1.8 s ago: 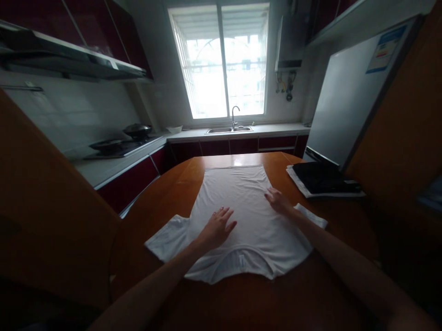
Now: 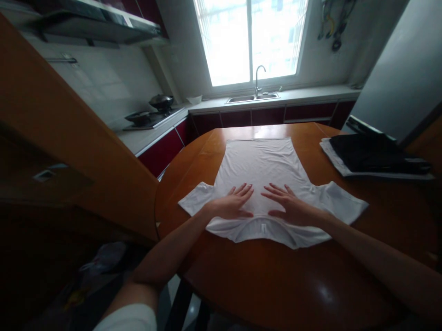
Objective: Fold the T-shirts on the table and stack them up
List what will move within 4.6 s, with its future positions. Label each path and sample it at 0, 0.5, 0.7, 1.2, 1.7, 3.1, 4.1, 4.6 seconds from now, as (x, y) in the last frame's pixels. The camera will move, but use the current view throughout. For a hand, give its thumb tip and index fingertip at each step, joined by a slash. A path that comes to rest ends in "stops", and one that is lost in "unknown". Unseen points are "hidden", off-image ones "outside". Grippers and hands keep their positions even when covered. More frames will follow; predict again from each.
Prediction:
left hand: (252, 218)/(256, 190) (196, 195)/(192, 187) (197, 200)/(191, 196) (198, 197)/(195, 194) (203, 195)/(205, 191) (229, 186)/(231, 184) (231, 185)/(230, 183) (231, 180)/(231, 180)
right hand: (269, 215)/(259, 196) (272, 203)/(266, 195) (272, 204)/(267, 197) (273, 203)/(267, 197) (273, 203)/(267, 197) (243, 213)/(239, 211) (243, 204)/(241, 206) (242, 209)/(236, 210)

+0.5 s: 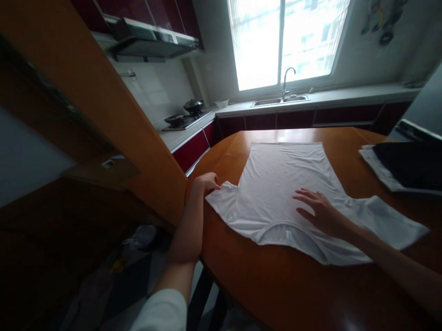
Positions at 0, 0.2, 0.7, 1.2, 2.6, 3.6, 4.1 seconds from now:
left hand: (221, 191)/(218, 184) (222, 196)/(217, 192) (223, 194)/(220, 191) (229, 192)/(230, 189) (253, 186)/(254, 185) (255, 186)/(254, 184) (255, 180)/(256, 181)
right hand: (298, 209)/(292, 200) (299, 210)/(293, 202) (300, 210)/(293, 203) (300, 209)/(293, 203) (268, 215)/(263, 212) (268, 206)/(265, 208) (266, 211)/(260, 210)

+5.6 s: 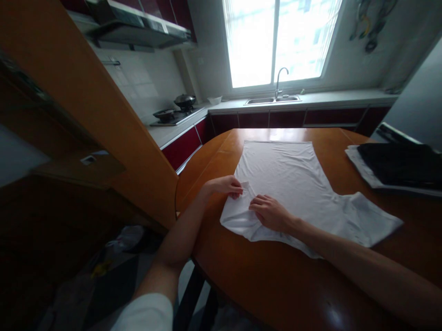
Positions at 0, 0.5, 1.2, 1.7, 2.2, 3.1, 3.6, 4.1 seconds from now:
left hand: (245, 192)/(240, 195) (245, 186)/(248, 186) (248, 186)/(251, 186) (248, 186)/(252, 186) (245, 181)/(245, 181) (248, 178)/(247, 178) (248, 181)/(250, 181) (249, 183)/(250, 181)
right hand: (256, 212)/(250, 214) (256, 212)/(251, 215) (234, 223)/(228, 210) (218, 248)/(217, 219) (219, 244)/(217, 220) stops

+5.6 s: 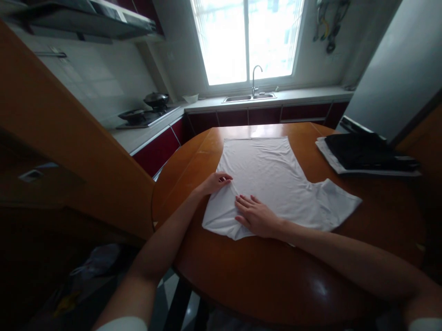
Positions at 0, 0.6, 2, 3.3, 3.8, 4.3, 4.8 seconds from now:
left hand: (231, 181)/(232, 181) (230, 182)/(232, 181) (230, 181)/(230, 182) (224, 178)/(229, 179) (218, 182)/(215, 181) (217, 182)/(215, 183) (229, 182)/(227, 184)
right hand: (236, 217)/(233, 202) (236, 218)/(233, 204) (237, 218)/(233, 204) (237, 217)/(234, 211) stops

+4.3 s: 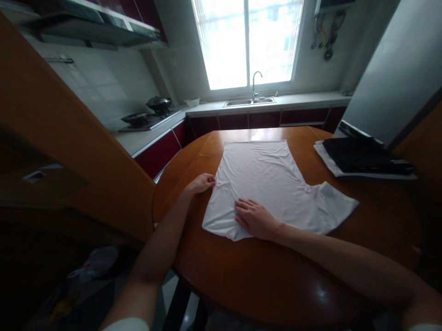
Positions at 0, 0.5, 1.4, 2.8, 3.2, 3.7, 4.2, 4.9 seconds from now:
left hand: (217, 184)/(215, 185) (229, 184)/(227, 186) (235, 186)/(234, 185) (321, 178)/(332, 177) (307, 178)/(310, 176) (281, 194)/(289, 193) (282, 207)/(282, 208) (285, 208)/(285, 206)
right hand: (237, 219)/(233, 212) (236, 219)/(233, 212) (340, 189)/(343, 191) (363, 191)/(364, 188) (322, 183)/(317, 177) (304, 170)/(301, 171) (290, 182)/(294, 185) (301, 173)/(300, 177)

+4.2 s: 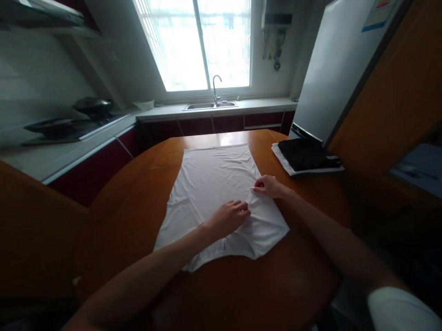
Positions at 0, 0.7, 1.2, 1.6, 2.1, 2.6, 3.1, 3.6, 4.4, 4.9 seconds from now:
left hand: (246, 218)/(246, 219) (248, 219)/(249, 217) (249, 218)/(246, 220) (249, 218)/(247, 219) (242, 215)/(250, 220) (232, 192)/(239, 192) (196, 202)/(201, 203) (207, 215)/(206, 199) (211, 218)/(208, 202) (216, 224)/(219, 205)
right hand: (253, 189)/(257, 191) (262, 179)/(261, 182) (261, 184)/(261, 187) (249, 190)/(252, 191) (251, 187)/(252, 188) (258, 174)/(258, 179) (247, 205)/(253, 190) (245, 204)/(250, 189) (246, 204)/(249, 190) (241, 210)/(242, 193)

